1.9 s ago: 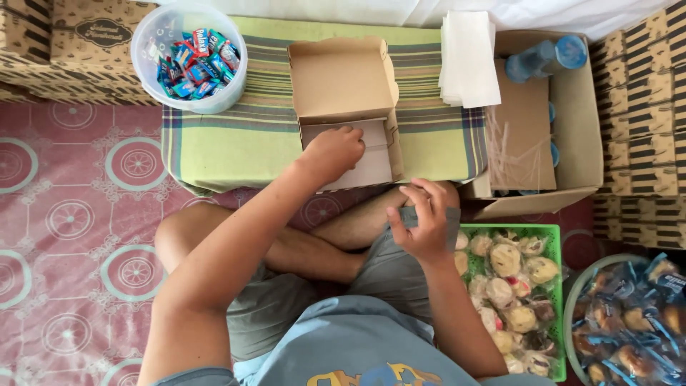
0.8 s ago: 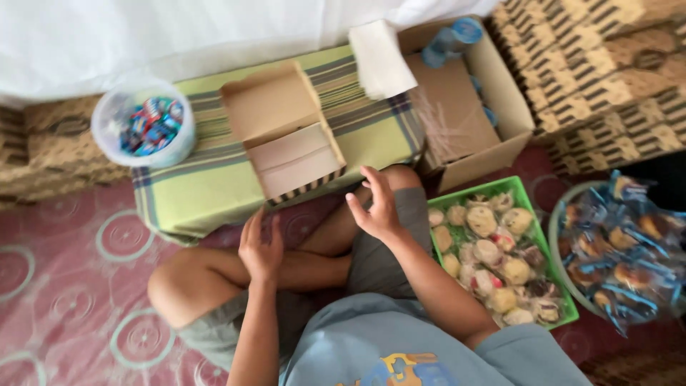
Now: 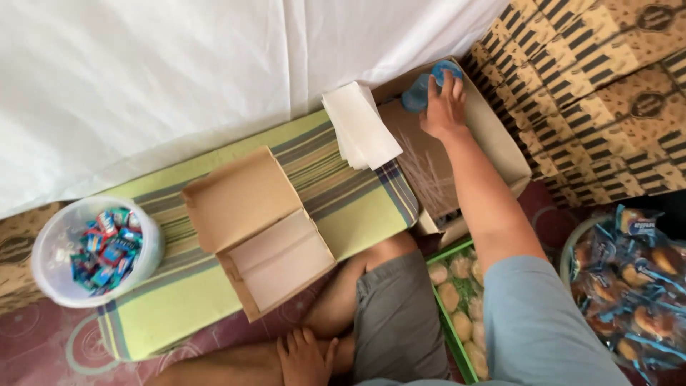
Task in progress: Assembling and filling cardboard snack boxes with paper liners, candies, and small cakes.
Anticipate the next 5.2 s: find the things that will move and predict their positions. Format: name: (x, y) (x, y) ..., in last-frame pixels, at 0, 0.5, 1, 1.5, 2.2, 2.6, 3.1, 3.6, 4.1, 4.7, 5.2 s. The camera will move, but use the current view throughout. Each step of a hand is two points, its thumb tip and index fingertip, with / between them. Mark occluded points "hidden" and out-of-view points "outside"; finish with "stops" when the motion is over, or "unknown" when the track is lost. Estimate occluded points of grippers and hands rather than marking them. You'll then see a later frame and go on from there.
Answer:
clear water cup with blue lid: (418, 95) (421, 114) (440, 179) (389, 349) (346, 330) (337, 329) (338, 334) (341, 345) (333, 315) (253, 268) (251, 280)
left hand: (335, 339)/(305, 333) (332, 331)/(305, 327) (329, 339)/(310, 329) outside/(344, 359) (358, 379)/(333, 347) (340, 373)/(318, 348) (334, 377)/(307, 362) outside/(306, 365) outside/(245, 348) (284, 300)/(217, 269) (284, 303)/(217, 269)
right hand: (425, 113)/(434, 77) (421, 123)/(425, 100) (442, 202)/(438, 182) outside/(378, 369) (344, 346)/(344, 331) (340, 340)/(336, 322) (340, 326)/(332, 316) (338, 344)/(328, 335) (341, 319)/(320, 301) (242, 286)/(266, 243) (239, 303)/(251, 265)

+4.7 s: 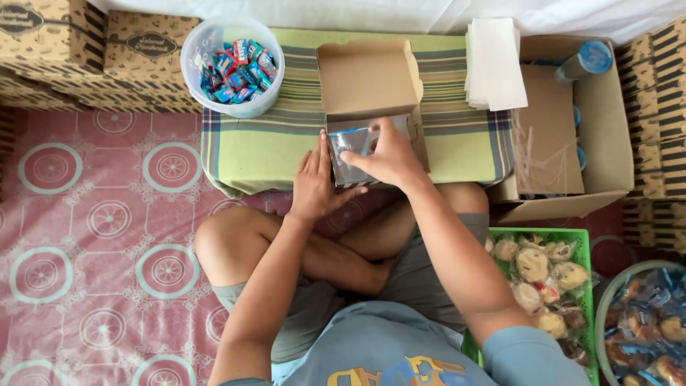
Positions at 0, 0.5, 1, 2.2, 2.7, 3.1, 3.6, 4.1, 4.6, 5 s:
thin clear straw: hidden hidden hidden hidden hidden (580, 135) (571, 179) (425, 236) (405, 236) (374, 228)
left hand: (367, 192)/(325, 135) (366, 195)/(324, 135) (364, 192)/(326, 137) (348, 191)/(331, 152) (346, 189)/(332, 155) (346, 192)/(333, 155) (372, 235)/(364, 208) (397, 261)/(400, 262) (392, 262)/(395, 259) (388, 249)/(396, 244)
right hand: (344, 159)/(374, 132) (338, 172)/(356, 144) (345, 173)/(358, 135) (576, 149)/(584, 142) (540, 149)/(547, 141) (567, 140)/(571, 135) (563, 171)/(564, 177) (419, 237)/(421, 227) (396, 247)/(396, 243) (388, 260)/(388, 248)

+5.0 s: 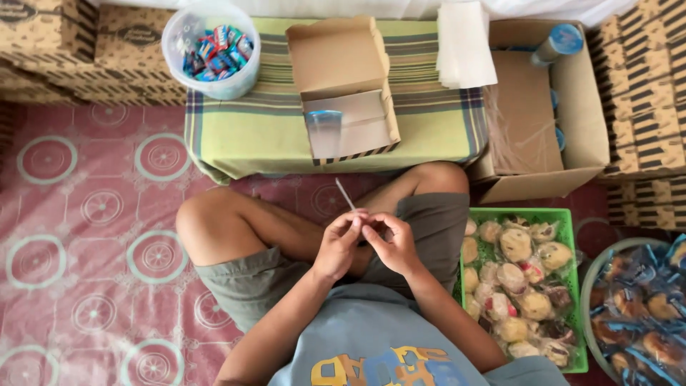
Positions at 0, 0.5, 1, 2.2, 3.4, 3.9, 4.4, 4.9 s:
thin clear straw: (347, 199) (358, 214) (356, 198) hidden hidden hidden hidden hidden
blue Susu Vanila cake packet: hidden hidden hidden hidden hidden (668, 298) outside (461, 198)
left hand: (360, 218)/(367, 214) (340, 218)/(337, 203) (336, 208)/(330, 187) (313, 145)/(292, 107) (355, 148)/(342, 104) (358, 154)/(356, 107) (346, 156)/(332, 118) (378, 208)/(378, 184)
right hand: (361, 230)/(362, 220) (374, 218)/(375, 212) (384, 200)/(383, 197) (350, 98)/(351, 103) (666, 293)/outside (628, 284)/(660, 292) outside (473, 200)/(472, 201)

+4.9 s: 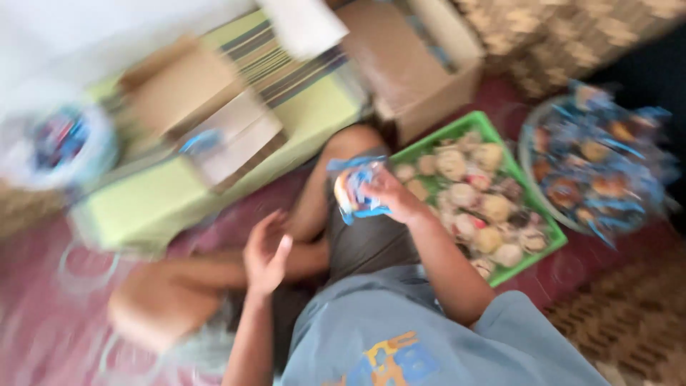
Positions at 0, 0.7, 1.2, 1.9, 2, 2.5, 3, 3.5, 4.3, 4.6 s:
blue Susu Vanila cake packet: (359, 188) (282, 223) (280, 227) (286, 233) (288, 230) (294, 225) (273, 221) (277, 205) (277, 209) (279, 215)
left hand: (292, 236)/(281, 214) (264, 229)/(260, 224) (256, 230)/(252, 225) (248, 233)/(250, 233) (251, 232)/(252, 232) (275, 232)/(271, 228) (248, 229)/(247, 225) (257, 231)/(250, 222) (264, 235)/(251, 231) (271, 240)/(255, 222)
right hand: (368, 184)/(370, 184) (295, 213)/(300, 200) (302, 201)/(301, 204) (302, 203)/(301, 203) (307, 199)/(305, 200) (305, 195)/(305, 196) (302, 222)/(296, 188) (308, 207)/(306, 190) (305, 207)/(303, 191) (306, 211)/(300, 193)

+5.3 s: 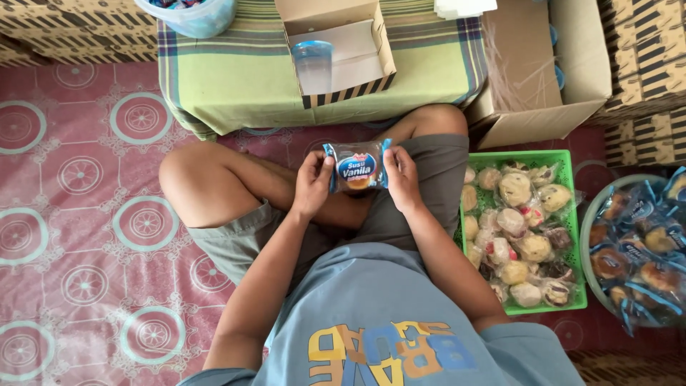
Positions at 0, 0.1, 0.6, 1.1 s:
left hand: (331, 159)/(333, 161) (334, 161)/(335, 162) (349, 169)/(348, 170) (351, 167)/(349, 173)
right hand: (386, 152)/(379, 155) (383, 152)/(375, 156) (367, 158)/(370, 176) (376, 157)/(372, 161)

